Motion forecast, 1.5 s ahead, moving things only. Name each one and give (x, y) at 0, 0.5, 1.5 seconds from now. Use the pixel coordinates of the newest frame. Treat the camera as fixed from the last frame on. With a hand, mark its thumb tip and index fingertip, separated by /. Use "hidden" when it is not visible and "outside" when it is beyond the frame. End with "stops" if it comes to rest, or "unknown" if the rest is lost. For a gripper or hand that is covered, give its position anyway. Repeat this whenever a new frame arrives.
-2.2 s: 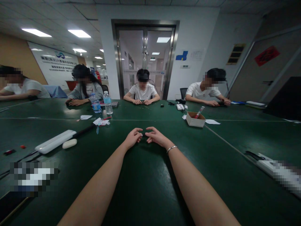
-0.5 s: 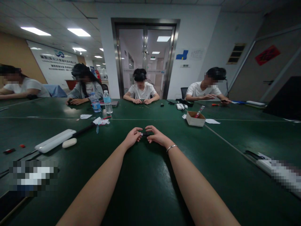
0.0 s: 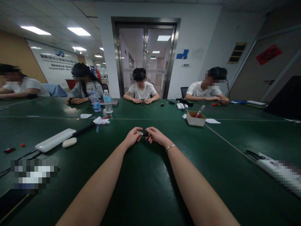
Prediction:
right hand: (146, 132)/(146, 130) (145, 135)/(146, 130) (144, 139)/(144, 135)

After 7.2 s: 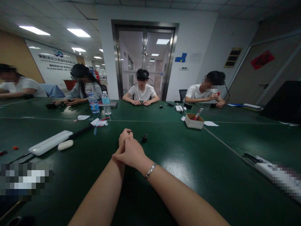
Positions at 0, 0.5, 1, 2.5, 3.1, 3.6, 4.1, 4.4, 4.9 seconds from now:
right hand: (113, 157)/(122, 144) (112, 156)/(123, 140) (113, 156)/(120, 149) (146, 139)/(144, 136) (148, 135)/(146, 132) stops

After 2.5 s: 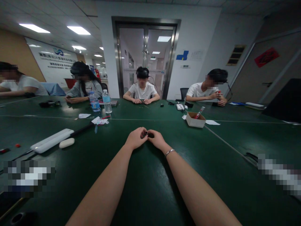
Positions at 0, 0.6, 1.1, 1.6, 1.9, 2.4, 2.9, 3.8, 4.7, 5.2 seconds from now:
left hand: (147, 136)/(147, 134) (144, 134)/(144, 135) (143, 133)/(144, 132) (143, 132)/(144, 134) (143, 131)/(144, 134) (143, 132)/(144, 135) (143, 132)/(144, 134) (144, 134)/(143, 132) (143, 132)/(144, 131) (143, 132)/(144, 132)

